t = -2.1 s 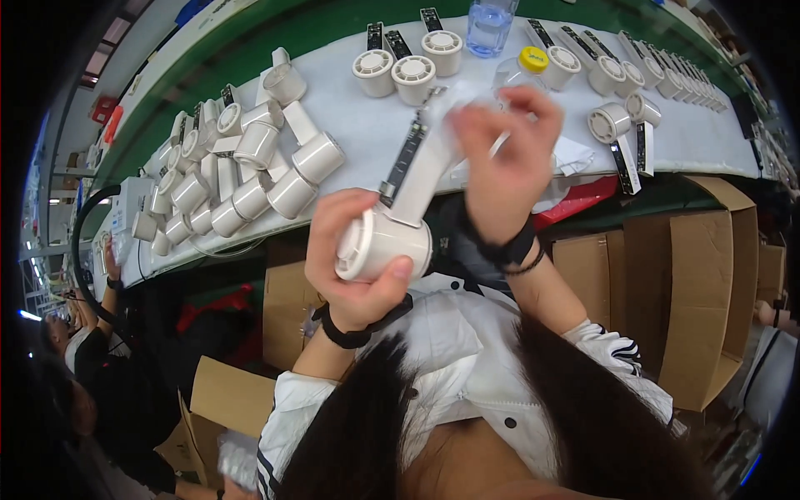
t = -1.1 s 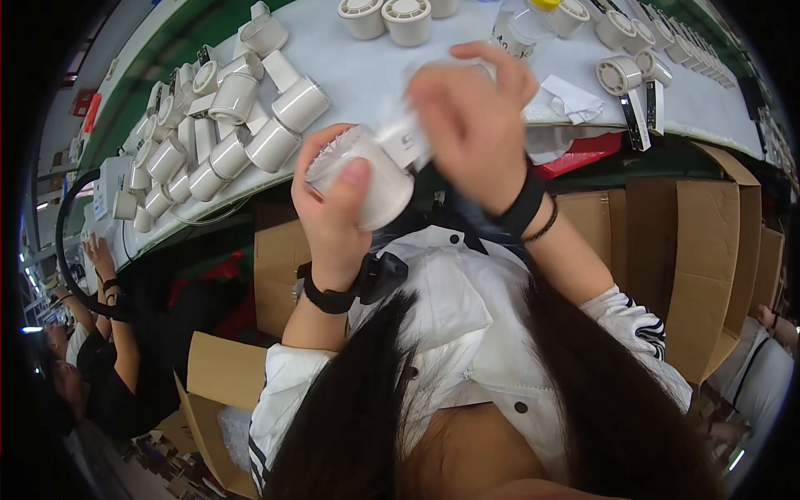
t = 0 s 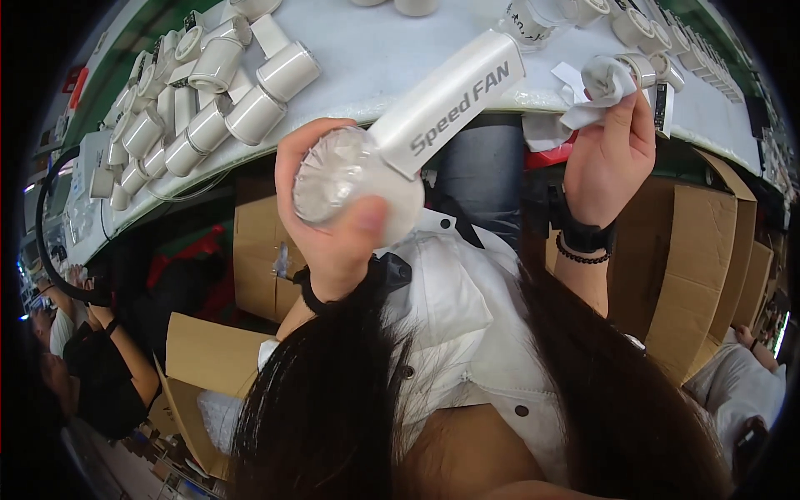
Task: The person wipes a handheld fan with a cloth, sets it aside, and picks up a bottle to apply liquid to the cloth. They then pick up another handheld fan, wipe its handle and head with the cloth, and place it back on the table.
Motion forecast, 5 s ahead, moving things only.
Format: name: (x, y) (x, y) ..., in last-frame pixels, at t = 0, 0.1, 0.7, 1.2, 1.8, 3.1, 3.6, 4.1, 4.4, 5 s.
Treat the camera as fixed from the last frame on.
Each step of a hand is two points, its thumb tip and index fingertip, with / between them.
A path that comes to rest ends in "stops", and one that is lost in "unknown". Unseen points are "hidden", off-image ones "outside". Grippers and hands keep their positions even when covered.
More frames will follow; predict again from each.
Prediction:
white handheld fan: (400, 144) (401, 140) (440, 167) (459, 174) (88, 156) hidden hidden hidden hidden hidden
white wiping cloth: (600, 90) (602, 92) (474, 147) (563, 84) (562, 113) hidden (516, 111) (446, 85) (434, 75) (409, 78)
white handheld fan: outside outside outside outside outside outside outside outside outside (327, 13)
left hand: (380, 204)/(338, 121) (409, 208)/(342, 121) (469, 230)/(402, 169) (437, 204)/(467, 231) (113, 153)/(81, 146) (205, 93)/(176, 74) outside outside outside (286, 33)/(291, 42)
right hand: (628, 97)/(622, 72) (628, 98)/(622, 72) (492, 133)/(490, 129) (589, 65)/(586, 54) (593, 106)/(587, 96) unknown

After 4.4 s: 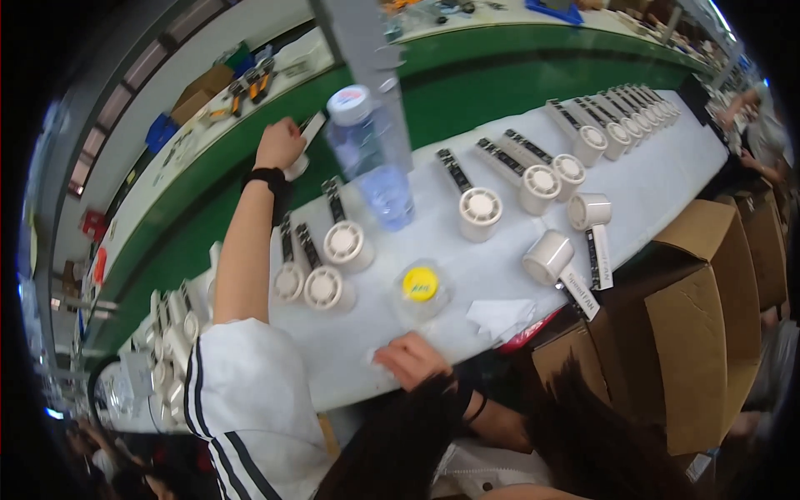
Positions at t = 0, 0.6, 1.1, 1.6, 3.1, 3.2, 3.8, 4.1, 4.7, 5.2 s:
white wiping cloth: (376, 360) (338, 437) (359, 415) (378, 391) (382, 435) (379, 443) (373, 426) (370, 441) (435, 245) (490, 258)
white handheld fan: (300, 152) (276, 458) (363, 472) (368, 472) (367, 461) (365, 462) (365, 460) (364, 458) (354, 384) (327, 401)
clear bottle with yellow cap: (421, 290) (421, 290) (421, 290) (421, 290) (421, 290) (421, 290) (421, 290) (421, 290) (421, 290) (451, 283)
left hand: (300, 139)/(293, 128) (259, 431)/(264, 429) (352, 464)/(346, 464) (356, 461)/(349, 465) (369, 460)/(359, 463) (368, 461)/(358, 465) (367, 461)/(361, 464) (367, 458)/(358, 460) (342, 361)/(336, 359) (335, 393)/(314, 385)
right hand: (382, 362)/(383, 353) (355, 426)/(344, 424) (370, 429)/(357, 433) (384, 428)/(379, 421) (390, 436)/(389, 438) (389, 432)/(391, 435) (387, 442)/(396, 455) (381, 438)/(385, 450) (445, 249)/(452, 217) (476, 281)/(491, 238)

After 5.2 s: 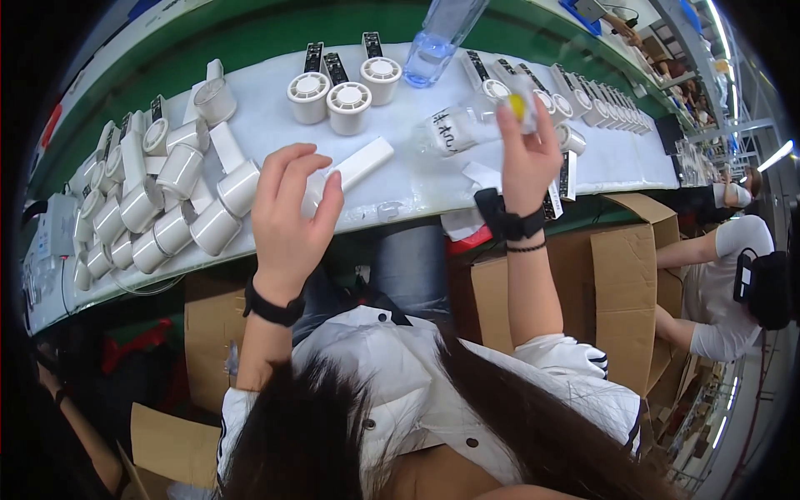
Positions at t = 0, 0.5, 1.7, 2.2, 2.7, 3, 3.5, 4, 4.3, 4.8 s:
white wiping cloth: (522, 102) hidden (490, 102) (345, 180) (352, 163) (369, 148) (359, 160) (348, 170) (353, 152) (342, 187)
white handheld fan: (338, 179) (324, 188) (333, 190) (342, 204) (341, 203) (340, 201) (342, 206) (341, 210) (340, 205) (336, 204)
clear bottle with yellow cap: (472, 124) (393, 197) (467, 121) (455, 118) stops
left hand: (339, 183)/(326, 162) (426, 235)/(386, 162) (339, 217)/(312, 163) (343, 230)/(333, 184) (342, 230)/(337, 184) (343, 230)/(338, 184) (341, 229)/(339, 186) (342, 232)/(342, 191) (341, 228)/(336, 187) (343, 220)/(321, 183)
right hand: (509, 113)/(524, 93) (432, 191)/(408, 181) (498, 107)/(517, 96) (378, 196)/(371, 181) (365, 188)/(366, 178) (369, 171)/(374, 166) (366, 167)/(373, 160) (360, 176)/(368, 173) (360, 167)/(367, 162) (355, 193)/(352, 180)

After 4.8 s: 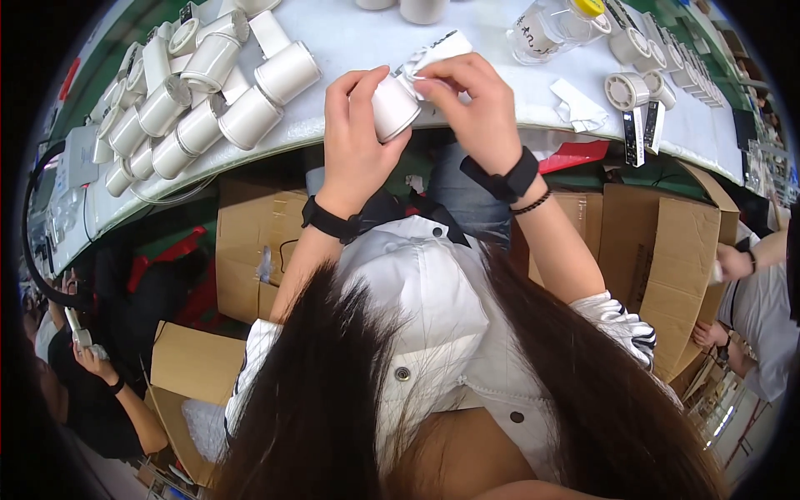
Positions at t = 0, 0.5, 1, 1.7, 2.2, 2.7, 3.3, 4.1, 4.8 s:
white wiping cloth: (412, 77) (397, 59) (536, 37) (516, 118) (533, 94) (566, 94) (572, 112) (443, 87) (493, 71)
white handheld fan: (405, 92) (398, 88) (396, 112) (434, 169) (420, 177) outside (323, 10) stops
white handheld fan: outside outside outside outside outside outside outside (407, 181) (391, 181)
left hand: (408, 116)/(387, 69) (406, 113)/(377, 64) (360, 106)/(371, 91) (394, 182)/(413, 153) (422, 205)/(399, 159) (342, 1)/outside outside (406, 211)/(380, 193) (345, 149)/(419, 142)
right hand: (427, 86)/(425, 71) (432, 97)/(410, 73) (534, 50)/(544, 26) (521, 89)/(537, 89) (548, 75)/(550, 77) (590, 77)/(590, 79) (600, 111)/(597, 109) (451, 120)/(453, 106) (504, 77)/(507, 62)

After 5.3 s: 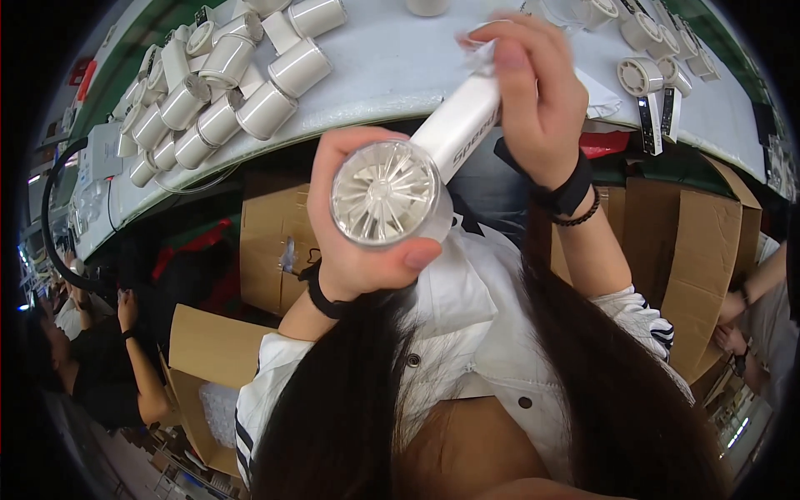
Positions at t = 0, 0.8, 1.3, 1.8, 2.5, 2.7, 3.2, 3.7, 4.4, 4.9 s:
white wiping cloth: (481, 52) (480, 80) (539, 79) (432, 134) (441, 167) (442, 161) (445, 125) (690, 173) (749, 208) (513, 104)
white handheld fan: (419, 162) (389, 156) (394, 158) (393, 152) (401, 156) (400, 155) (397, 149) outside (374, 4) (374, 4)
white handheld fan: (426, 5) (426, 5) (426, 5) (426, 5) (426, 5) (426, 5) (426, 5) (426, 5) outside (426, 93)
left hand: (409, 246)/(394, 144) (306, 205)/(369, 143) (264, 185)/(379, 132) (306, 175)/(379, 142) (328, 177)/(382, 142) (324, 185)/(380, 147) (320, 175)/(382, 133) (424, 25)/outside (456, 6)/outside (432, 112)/(420, 77)
right hand: (521, 49)/(486, 49) (478, 103)/(480, 78) (547, 79)/(552, 59) (433, 158)/(426, 154) (447, 168)/(438, 163) (453, 156)/(444, 148) (459, 121)/(465, 102) (708, 51)/(704, 37) unknown

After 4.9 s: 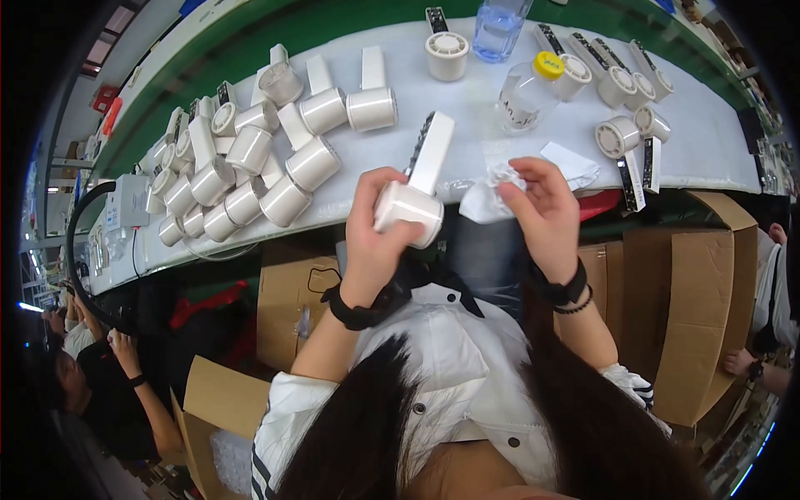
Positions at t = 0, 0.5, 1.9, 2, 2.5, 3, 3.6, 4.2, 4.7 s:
white wiping cloth: (490, 196) (417, 204) (434, 152) (404, 189) (407, 148) (401, 163) (373, 234) (513, 150) (447, 189)
white handheld fan: (416, 191) (404, 231) (391, 212) (393, 220) (390, 216) (370, 208) (379, 196) (378, 231) (372, 242)
left hand: (421, 211)/(409, 179) (389, 224)/(394, 217) (357, 217)/(397, 216) (357, 217)/(398, 218) (348, 224)/(384, 207) (361, 216)/(374, 211) (338, 215)/(363, 194) (319, 257)/(370, 207) (332, 270)/(364, 216)
right hand: (507, 189)/(509, 176) (429, 202)/(426, 195) (431, 167)/(430, 164) (422, 179)/(422, 174) (412, 149)/(415, 149) (406, 173)/(409, 171) (387, 225)/(387, 215) (534, 152)/(527, 141) (469, 211)/(474, 181)

